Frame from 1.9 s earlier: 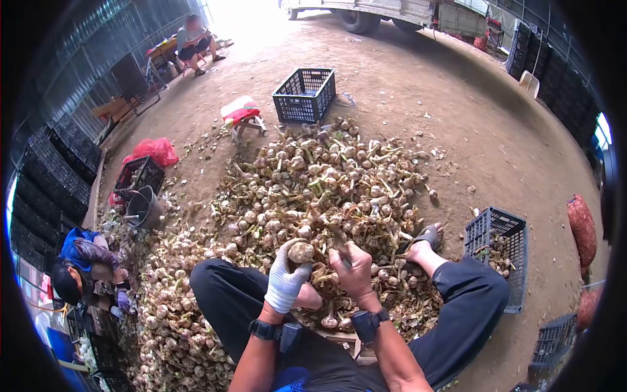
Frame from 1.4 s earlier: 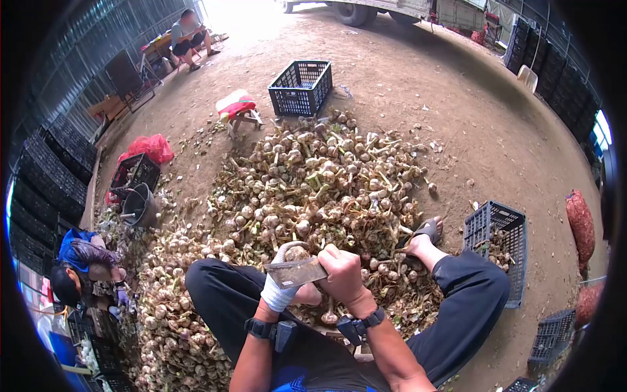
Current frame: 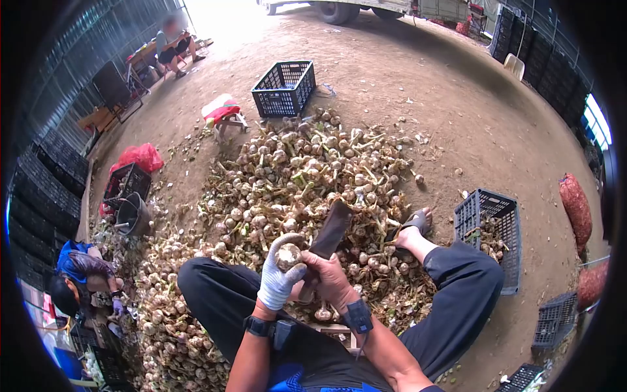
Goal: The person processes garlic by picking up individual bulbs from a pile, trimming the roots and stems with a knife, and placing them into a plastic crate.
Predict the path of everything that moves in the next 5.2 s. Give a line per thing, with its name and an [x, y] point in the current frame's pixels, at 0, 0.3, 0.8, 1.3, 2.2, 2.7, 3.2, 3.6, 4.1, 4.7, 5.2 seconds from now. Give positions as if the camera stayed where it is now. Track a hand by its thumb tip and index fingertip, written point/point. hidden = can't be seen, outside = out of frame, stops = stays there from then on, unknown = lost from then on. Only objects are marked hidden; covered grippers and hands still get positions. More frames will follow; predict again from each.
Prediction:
cleaver knife: [329, 233] [342, 224] [317, 258] [334, 255] [351, 251] [363, 236] [333, 227] [294, 269] [301, 270] [328, 236] [345, 233]
garlic bulb: [287, 257] [296, 258] [288, 262] [253, 260] hidden hidden hidden hidden hidden hidden hidden
garlic bulb: hidden hidden hidden hidden hidden [351, 251] [297, 247] [290, 251] [288, 255] [290, 251] [283, 261]
left hand: [308, 266]/[294, 237] [305, 262]/[304, 247] [296, 255]/[299, 252] [230, 250]/[238, 242] [212, 242]/[230, 224] [286, 248]/[288, 235] [310, 261]/[299, 239] [305, 268]/[291, 242] [307, 269]/[294, 250] [299, 257]/[295, 241] [299, 258]/[296, 249]
right hand: [306, 252]/[303, 254] [315, 244]/[317, 246] [311, 257]/[316, 257] [343, 268]/[346, 270] [366, 259]/[367, 259] [352, 250]/[356, 251] [311, 250]/[312, 252] [309, 263]/[317, 258] [309, 263]/[314, 259] [314, 254]/[309, 260] [321, 245]/[323, 251]

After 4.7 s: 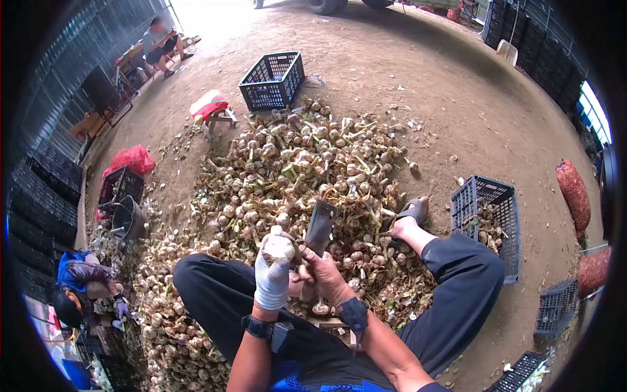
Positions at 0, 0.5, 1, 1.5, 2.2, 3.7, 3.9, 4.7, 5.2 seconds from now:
cleaver knife: [318, 231] [336, 227] [329, 249] [313, 250] [319, 250] [277, 262] [281, 261] [331, 229] [320, 228]
garlic bulb: [279, 249] [274, 259] [258, 260] hidden hidden hidden hidden hidden hidden
garlic bulb: hidden hidden hidden hidden [319, 262] [275, 245] [277, 245] [296, 253] [284, 248]
left hand: [287, 255]/[285, 238] [289, 255]/[286, 246] [255, 254]/[258, 246] [121, 283]/[130, 252] [239, 249]/[250, 238] [292, 263]/[273, 232] [295, 264]/[278, 235] [315, 265]/[295, 237] [302, 262]/[278, 225]
right hand: [305, 250]/[301, 256] [312, 240]/[313, 247] [328, 261]/[332, 262] [313, 262]/[323, 262] [317, 261]/[325, 261] [292, 259]/[298, 255] [293, 256]/[299, 255] [316, 247]/[315, 252] [301, 251]/[296, 248]

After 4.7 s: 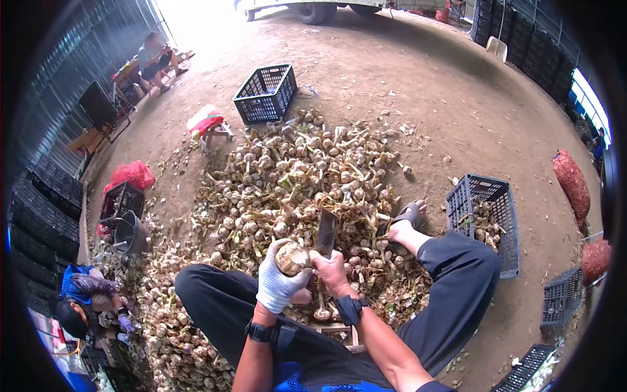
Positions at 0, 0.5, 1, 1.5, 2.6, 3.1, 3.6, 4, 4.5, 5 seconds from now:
cleaver knife: [326, 235] [314, 234] [327, 232] [305, 256] [295, 258] [299, 227] [288, 255] [276, 270] [294, 250] [306, 238]
garlic bulb: [291, 258] [280, 253] [265, 252] [273, 256] hidden hidden hidden hidden hidden hidden
garlic bulb: hidden hidden hidden hidden hidden [276, 255] [271, 253] [271, 253] [275, 261] [261, 247]
left hand: [310, 268]/[290, 243] [297, 266]/[273, 232] [278, 256]/[260, 238] [283, 258]/[282, 253] [169, 262]/[179, 242] [266, 269]/[256, 241] [288, 264]/[273, 242] [288, 271]/[276, 246] [291, 268]/[281, 254] [272, 251]/[269, 236]
right hand: [312, 253]/[311, 257] [296, 256]/[291, 254] [306, 245]/[307, 252] [305, 259]/[312, 261] [301, 271]/[309, 268] [284, 250]/[288, 249] [293, 256]/[304, 253] [285, 267]/[295, 260] [307, 254]/[313, 254] [291, 257]/[288, 259]

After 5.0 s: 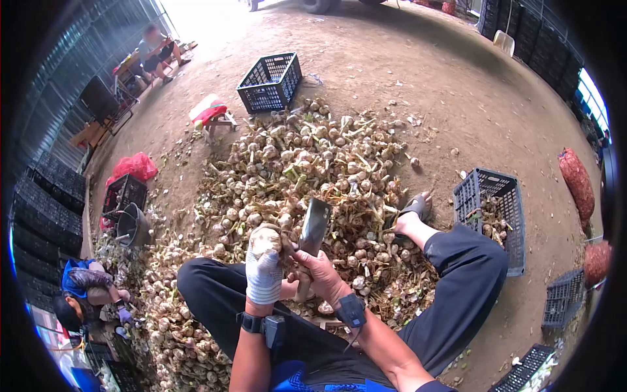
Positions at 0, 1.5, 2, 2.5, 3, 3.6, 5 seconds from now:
cleaver knife: [312, 231] hidden [352, 239] [354, 237] [329, 228] [285, 258] [293, 256]
garlic bulb: [265, 242] [132, 266] hidden hidden hidden hidden hidden
garlic bulb: hidden hidden hidden [348, 242] [287, 245] [274, 246] [280, 247]
left hand: [276, 247]/[274, 230] [128, 283]/[134, 242] [162, 251]/[171, 241] [211, 243]/[219, 226] [295, 258]/[293, 239] [286, 262]/[276, 237] [292, 255]/[279, 237]
right hand: [296, 252]/[293, 253] [362, 252]/[364, 254] [363, 248]/[365, 245] [347, 245]/[350, 246] [300, 254]/[293, 255] [298, 253]/[308, 249] [304, 252]/[311, 249]

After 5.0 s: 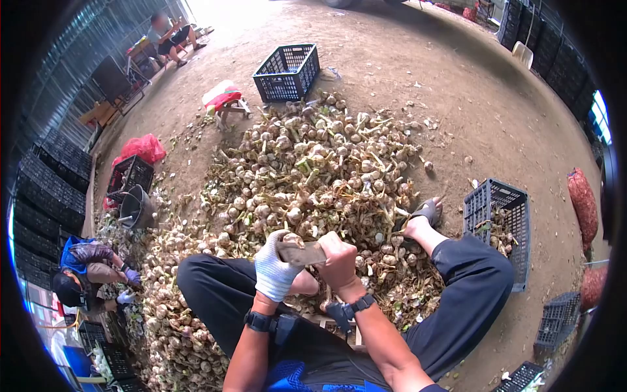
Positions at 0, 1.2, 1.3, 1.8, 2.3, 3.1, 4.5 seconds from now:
cleaver knife: [303, 254] [350, 216] [348, 213] [312, 249] [357, 235] [345, 254] [301, 267]
garlic bulb: [290, 244] [291, 247] [296, 251] [287, 252] [143, 261] hidden hidden
left hand: [302, 253]/[290, 233] [306, 254]/[298, 225] [308, 253]/[308, 236] [302, 249]/[298, 244] [129, 263]/[136, 238] [195, 244]/[208, 226] [312, 272]/[296, 239]
right hand: [314, 250]/[321, 248] [321, 238]/[320, 241] [317, 237]/[318, 239] [311, 254]/[322, 253] [351, 251]/[356, 253] [357, 266]/[358, 262] [308, 260]/[321, 256]

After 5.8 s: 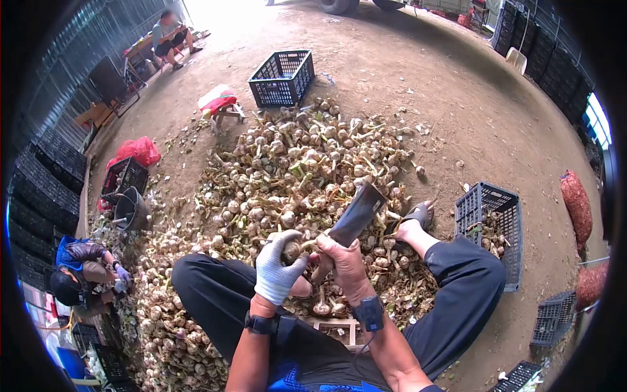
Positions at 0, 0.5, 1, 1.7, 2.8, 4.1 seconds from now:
cleaver knife: [355, 218] [318, 253] [338, 250] [349, 249] [348, 224] [301, 263]
garlic bulb: [291, 251] [286, 256] [142, 260] hidden hidden hidden
garlic bulb: [321, 308] [321, 308] [321, 308] [321, 307] [179, 237] [291, 247]
left hand: [302, 254]/[296, 234] [296, 251]/[297, 245] [141, 271]/[141, 253] [316, 311]/[325, 302] [185, 243]/[183, 236] [306, 266]/[293, 245]
right hand: [321, 240]/[320, 237] [310, 253]/[317, 254] [336, 262]/[340, 264] [342, 263]/[343, 268] [337, 239]/[338, 245] [300, 259]/[313, 254]

